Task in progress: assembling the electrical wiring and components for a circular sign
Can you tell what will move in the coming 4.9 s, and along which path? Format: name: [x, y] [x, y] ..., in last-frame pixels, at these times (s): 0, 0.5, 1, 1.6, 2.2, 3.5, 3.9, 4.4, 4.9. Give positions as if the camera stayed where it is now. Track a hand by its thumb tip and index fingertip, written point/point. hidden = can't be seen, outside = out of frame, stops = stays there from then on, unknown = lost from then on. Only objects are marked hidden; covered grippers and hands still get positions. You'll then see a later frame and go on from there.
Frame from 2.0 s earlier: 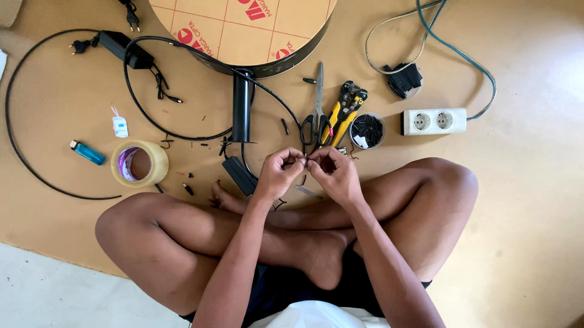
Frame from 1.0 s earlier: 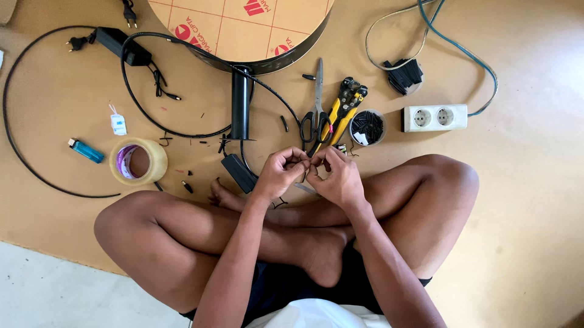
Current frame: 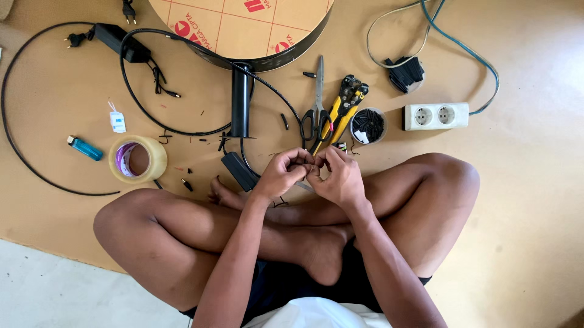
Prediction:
left hand: [309, 168]/[316, 161] [314, 164]/[318, 161] [313, 163]/[316, 161] [307, 159]/[311, 160] [296, 151]/[298, 151] [305, 163]/[308, 163] [307, 164]/[310, 163] [312, 168]/[317, 165] [311, 166]/[317, 161]

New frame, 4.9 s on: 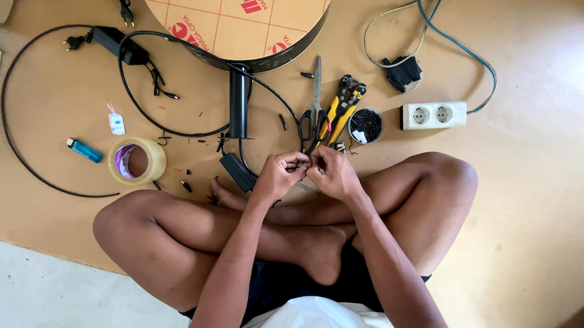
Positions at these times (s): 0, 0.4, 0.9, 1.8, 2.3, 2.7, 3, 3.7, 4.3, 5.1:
left hand: [309, 166]/[315, 161] [309, 167]/[315, 162] [306, 166]/[308, 163] [299, 154]/[303, 156] [302, 164]/[304, 166] [306, 165]/[308, 167] [306, 165]/[307, 165] [304, 164]/[308, 166] [303, 159]/[308, 158] [303, 161]/[308, 165]
right hand: [314, 167]/[315, 168] [314, 168]/[314, 168] [312, 170]/[314, 171] [321, 156]/[313, 150] [309, 162]/[299, 153] [308, 159]/[306, 161] [314, 152]/[320, 157] [310, 160]/[313, 132] [318, 145]/[323, 138] [326, 154]/[320, 156]

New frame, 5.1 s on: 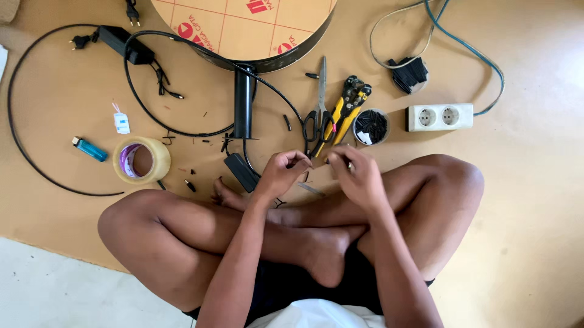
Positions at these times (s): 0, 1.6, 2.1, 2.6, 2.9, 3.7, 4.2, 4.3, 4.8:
left hand: [307, 161]/[312, 165] [303, 152]/[303, 152] [304, 154]/[304, 156] [312, 158]/[313, 159] [311, 158]/[313, 160] [309, 156]/[313, 158] [301, 154]/[304, 151] stops

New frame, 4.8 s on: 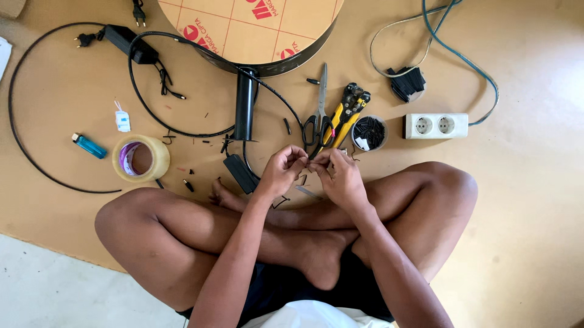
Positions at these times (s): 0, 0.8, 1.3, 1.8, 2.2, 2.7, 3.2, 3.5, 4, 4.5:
left hand: [306, 161]/[307, 158] [314, 167]/[308, 158] [317, 172]/[303, 165] [318, 175]/[304, 167] [320, 173]/[304, 168] [320, 176]/[303, 169] [319, 173]/[302, 168] [318, 177]/[302, 169] stops
right hand: [310, 164]/[315, 160] [334, 152]/[329, 141] [313, 168]/[316, 142] [325, 155]/[332, 145] [317, 171]/[324, 136] [316, 170]/[324, 140] [316, 172]/[320, 139] [316, 173]/[324, 140] [321, 167]/[326, 136] [315, 173]/[323, 142]

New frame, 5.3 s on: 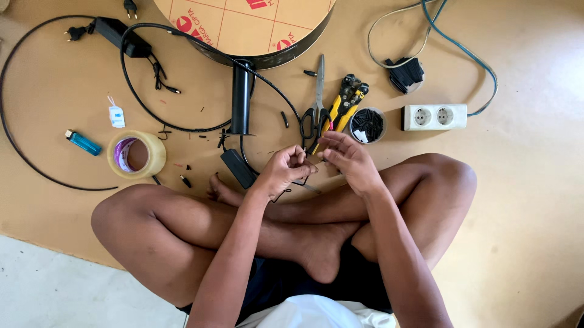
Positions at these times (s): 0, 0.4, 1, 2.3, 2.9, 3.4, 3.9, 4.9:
left hand: [317, 171]/[302, 162] [315, 171]/[302, 163] [312, 171]/[297, 163] [312, 163]/[295, 155] [313, 161]/[311, 152] [314, 158]/[315, 158] [313, 160]/[316, 162] [313, 163]/[311, 159]
right hand: [323, 150]/[325, 133] [315, 166]/[318, 136] [311, 165]/[315, 140] [318, 164]/[324, 131] [316, 160]/[325, 128] [317, 157]/[328, 125] [315, 156]/[325, 126] [320, 153]/[329, 126]

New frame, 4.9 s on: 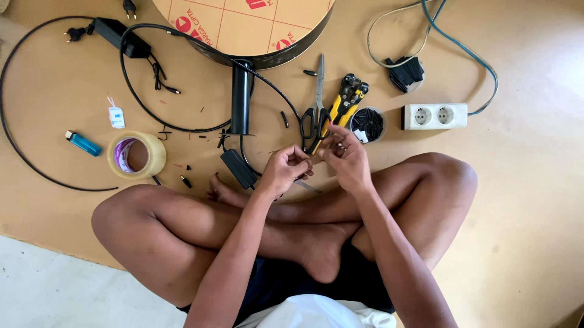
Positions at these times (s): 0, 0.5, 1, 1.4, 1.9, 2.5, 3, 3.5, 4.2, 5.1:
round sign with black tube bracket: [243, 26] [243, 26] [243, 26] [243, 26] [243, 26] [243, 26] [243, 26] [243, 26] outside outside
left hand: [313, 164]/[311, 160] [311, 159]/[312, 157] [285, 149]/[288, 149] [185, 145]/[188, 140] [215, 146]/[211, 126] [201, 125]/[198, 127] [225, 143]/[227, 124] [232, 141]/[227, 137] [225, 132]/[223, 130] [219, 129]/[211, 128]
right hand: [320, 153]/[329, 127] [308, 174]/[302, 151] [306, 173]/[307, 168] [308, 164]/[310, 145] [306, 163]/[307, 145] [306, 165]/[307, 146] [281, 179]/[272, 169] [274, 186]/[267, 179] [276, 188]/[271, 185] [262, 189]/[257, 182]

